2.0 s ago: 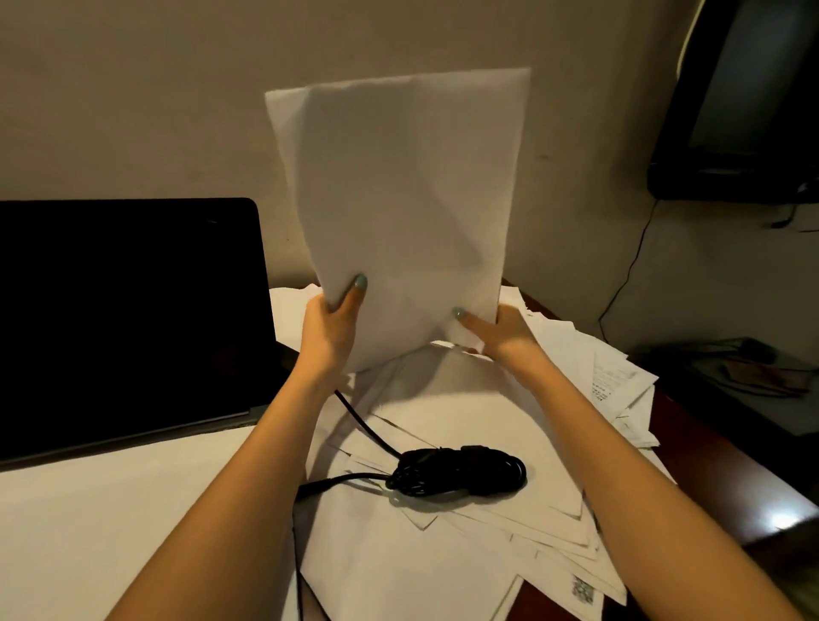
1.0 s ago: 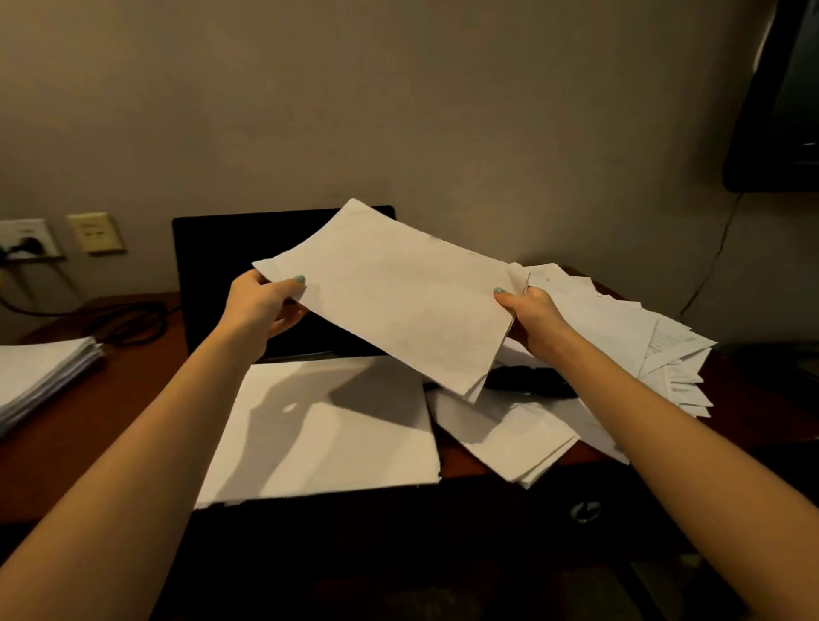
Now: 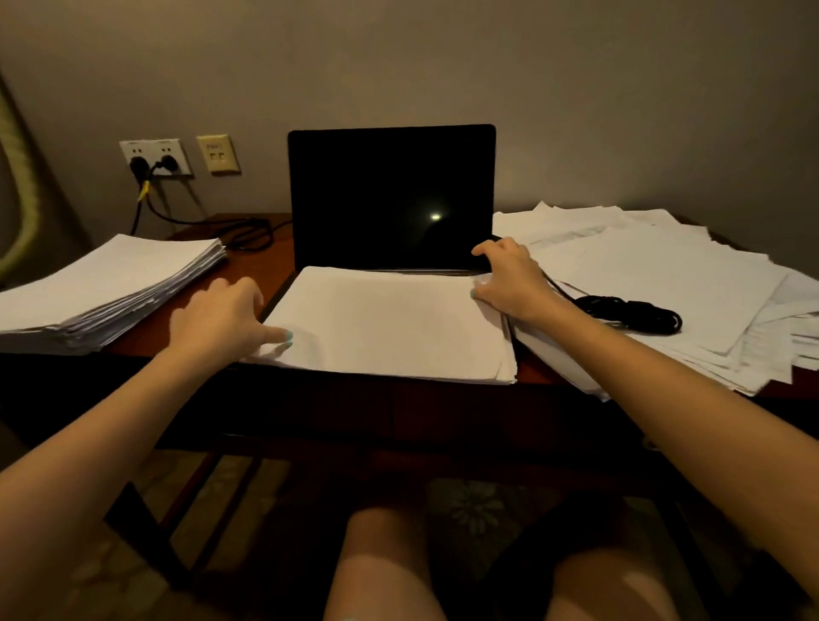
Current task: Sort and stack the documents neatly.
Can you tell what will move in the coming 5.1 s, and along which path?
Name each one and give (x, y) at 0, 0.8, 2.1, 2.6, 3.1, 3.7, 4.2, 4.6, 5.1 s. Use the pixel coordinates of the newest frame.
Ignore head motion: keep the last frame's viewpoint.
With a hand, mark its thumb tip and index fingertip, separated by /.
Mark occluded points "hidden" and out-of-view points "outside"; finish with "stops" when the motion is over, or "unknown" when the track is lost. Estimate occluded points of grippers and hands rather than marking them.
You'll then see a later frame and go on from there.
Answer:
bunch of white paper sheets: (386, 323) (483, 214) stops
bunch of white paper sheets: (672, 275) (672, 275) (667, 240) (695, 197) (628, 193) (654, 91) (656, 161) (673, 186) (709, 135)
left hand: (293, 330)/(257, 312) (570, 248)/(557, 240) (561, 227)/(551, 234) (528, 172)/(528, 180) (557, 174)/(553, 182) (614, 127)/(621, 128) (572, 209)/(560, 217) (555, 230)/(546, 231) (579, 148)/(572, 141)
right hand: (474, 288)/(475, 252) (687, 263)/(756, 265) (735, 238)/(746, 236) (775, 222)/(774, 216) (689, 212)/(688, 208) (683, 161)/(672, 175) (699, 200)/(704, 192) (724, 216)/(725, 207) (733, 206)/(740, 196)

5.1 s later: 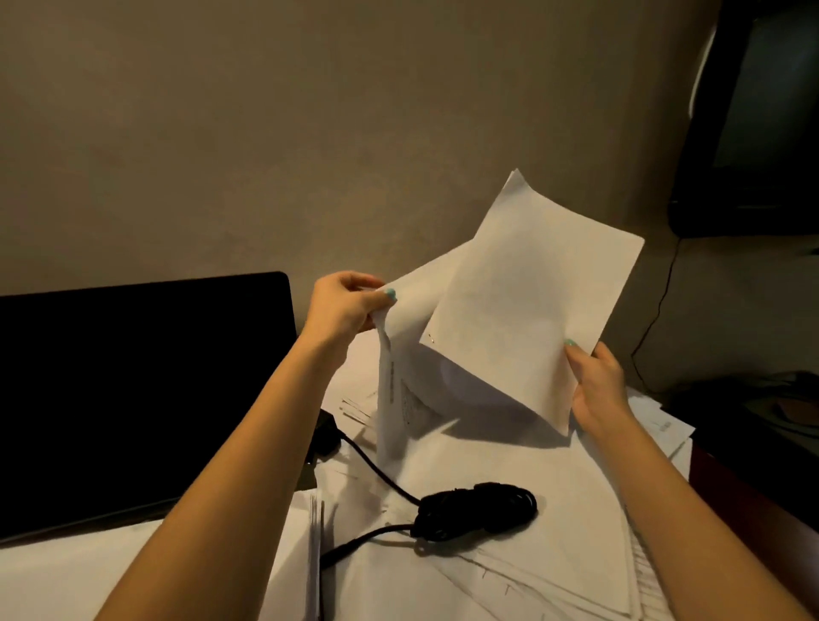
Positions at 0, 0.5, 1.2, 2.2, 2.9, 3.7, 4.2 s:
bunch of white paper sheets: (527, 297) (555, 245) (474, 301) (455, 507) (449, 549) (427, 369) (400, 409)
left hand: (395, 297)/(385, 289) (376, 159)/(362, 167) (300, 288)/(292, 274) (355, 481)/(340, 459) (340, 502)/(326, 490) (313, 318)/(246, 228) (272, 285)/(255, 204)
right hand: (563, 340)/(567, 328) (582, 309)/(584, 299) (486, 381)/(508, 350) (375, 468)/(347, 389) (375, 485)/(377, 450) (460, 223)/(458, 231) (459, 248)/(454, 222)

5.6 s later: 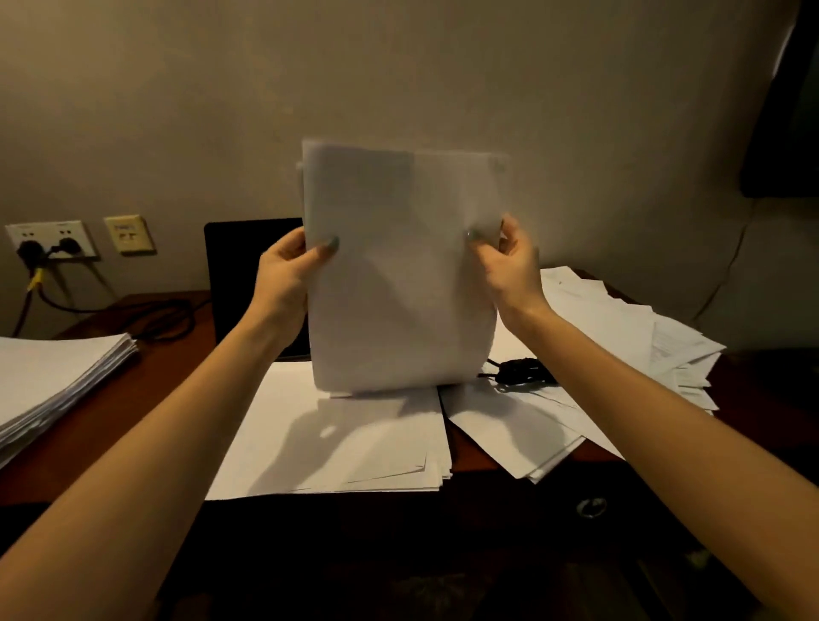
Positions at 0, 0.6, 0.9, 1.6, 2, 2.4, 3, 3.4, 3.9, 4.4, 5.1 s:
bunch of white paper sheets: (403, 269) (396, 252) (375, 257) (319, 366) (332, 396) (295, 427) stops
bunch of white paper sheets: hidden hidden hidden (575, 349) (575, 349) (575, 349) (575, 349) (567, 334) (557, 323) (542, 252) (559, 223)
left hand: (340, 246)/(341, 233) (359, 286)/(354, 277) (346, 322)/(342, 313) (173, 411)/(159, 406) (173, 463)/(164, 458) (283, 369)/(274, 362) (503, 325)/(474, 318) (503, 311)/(497, 319) (510, 310)/(504, 309) (483, 263)/(479, 268) (510, 268)/(497, 249)
right hand: (469, 233)/(470, 218) (452, 251)/(444, 252) (428, 326)/(425, 317) (389, 322)/(394, 323) (393, 367)/(411, 356) (452, 322)/(463, 316) (585, 339)/(639, 338) (587, 319)/(630, 324) (583, 316)/(616, 305) (585, 286)/(584, 283) (601, 246)/(607, 243)

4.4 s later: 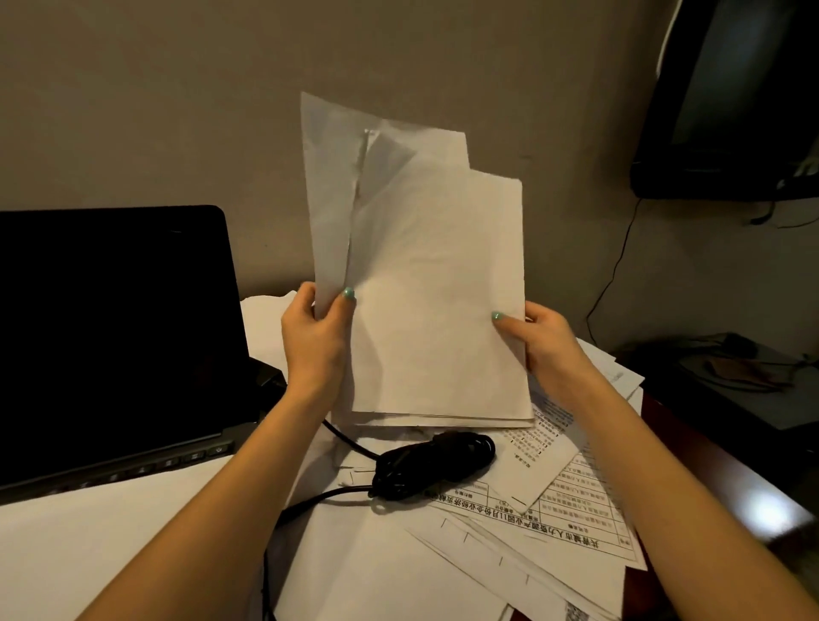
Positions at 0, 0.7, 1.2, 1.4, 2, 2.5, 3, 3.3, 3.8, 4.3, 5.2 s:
bunch of white paper sheets: (433, 282) (457, 240) (458, 312) (446, 357) (454, 353) (463, 302) (479, 242) (462, 251) (443, 201) (309, 301) (43, 578)
left hand: (350, 288)/(344, 298) (389, 299)/(369, 269) (378, 319)/(368, 325) (380, 346)/(358, 349) (392, 340)/(378, 340) (398, 333)/(383, 338) (414, 295)/(367, 237) (412, 315)/(404, 308) (399, 310)/(398, 311) (119, 326)/(119, 303) outside
right hand: (493, 315)/(492, 311) (515, 267)/(523, 261) (507, 315)/(501, 301) (508, 358)/(499, 356) (502, 356)/(505, 350) (500, 321)/(509, 295) (520, 282)/(533, 272) (500, 313)/(505, 314) (517, 314)/(521, 307) (487, 315)/(480, 289) (199, 493)/(213, 473)

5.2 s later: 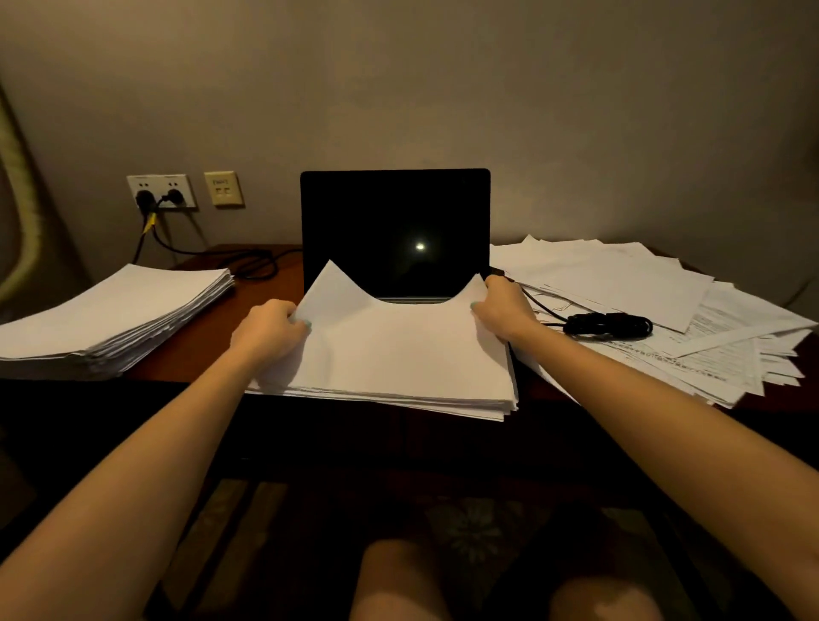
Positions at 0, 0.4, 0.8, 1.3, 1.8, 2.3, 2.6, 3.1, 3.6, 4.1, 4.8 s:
bunch of white paper sheets: (390, 343) (378, 361) stops
bunch of white paper sheets: (614, 282) (614, 282) (614, 282) (614, 282) (618, 268) (635, 270) (645, 240) (679, 209) (712, 233) (672, 223) (687, 180)
left hand: (308, 321)/(302, 331) (355, 307)/(344, 287) (528, 266)/(524, 255) (549, 271)/(519, 266) (540, 241)/(541, 246) (577, 276)/(568, 262) (579, 260)/(570, 244) (583, 244)/(592, 250) (589, 284)/(583, 281) (575, 228)/(575, 235) (596, 226)/(591, 218)
right hand: (480, 302)/(484, 298) (485, 302)/(499, 288) (629, 271)/(655, 275) (640, 290)/(695, 296) (657, 298)/(693, 297) (673, 290)/(705, 303) (688, 270)/(701, 279) (728, 239)/(726, 236) (784, 257)/(777, 255) (726, 257)/(731, 250) (738, 208)/(728, 212)

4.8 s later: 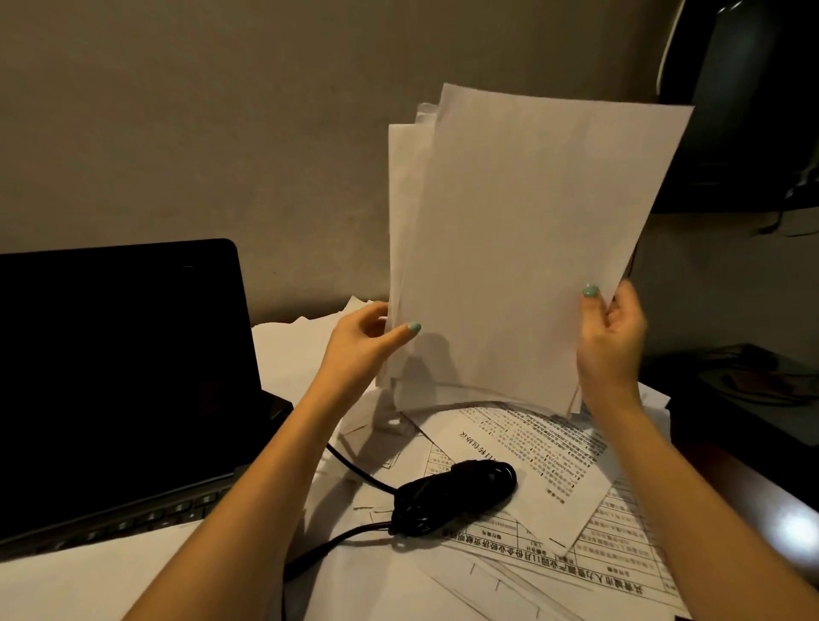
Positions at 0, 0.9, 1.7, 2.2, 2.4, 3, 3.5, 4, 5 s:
bunch of white paper sheets: (525, 253) (481, 265) (393, 234) (250, 318) (167, 389) outside outside stops
printed text document: (537, 442) (537, 442) (537, 442) (537, 442) (537, 442) (537, 442) (537, 442) (537, 442) (543, 391)
left hand: (418, 319)/(411, 303) (423, 330)/(423, 325) (382, 317)/(380, 314) (28, 368)/(38, 348) outside unknown
right hand: (586, 285)/(575, 290) (522, 312)/(530, 315) (509, 320)/(515, 321) (433, 333)/(427, 323) (349, 384)/(340, 368) (201, 555)/(226, 535) (327, 457)/(360, 435) (574, 422)/(648, 401) (619, 361)/(616, 359)

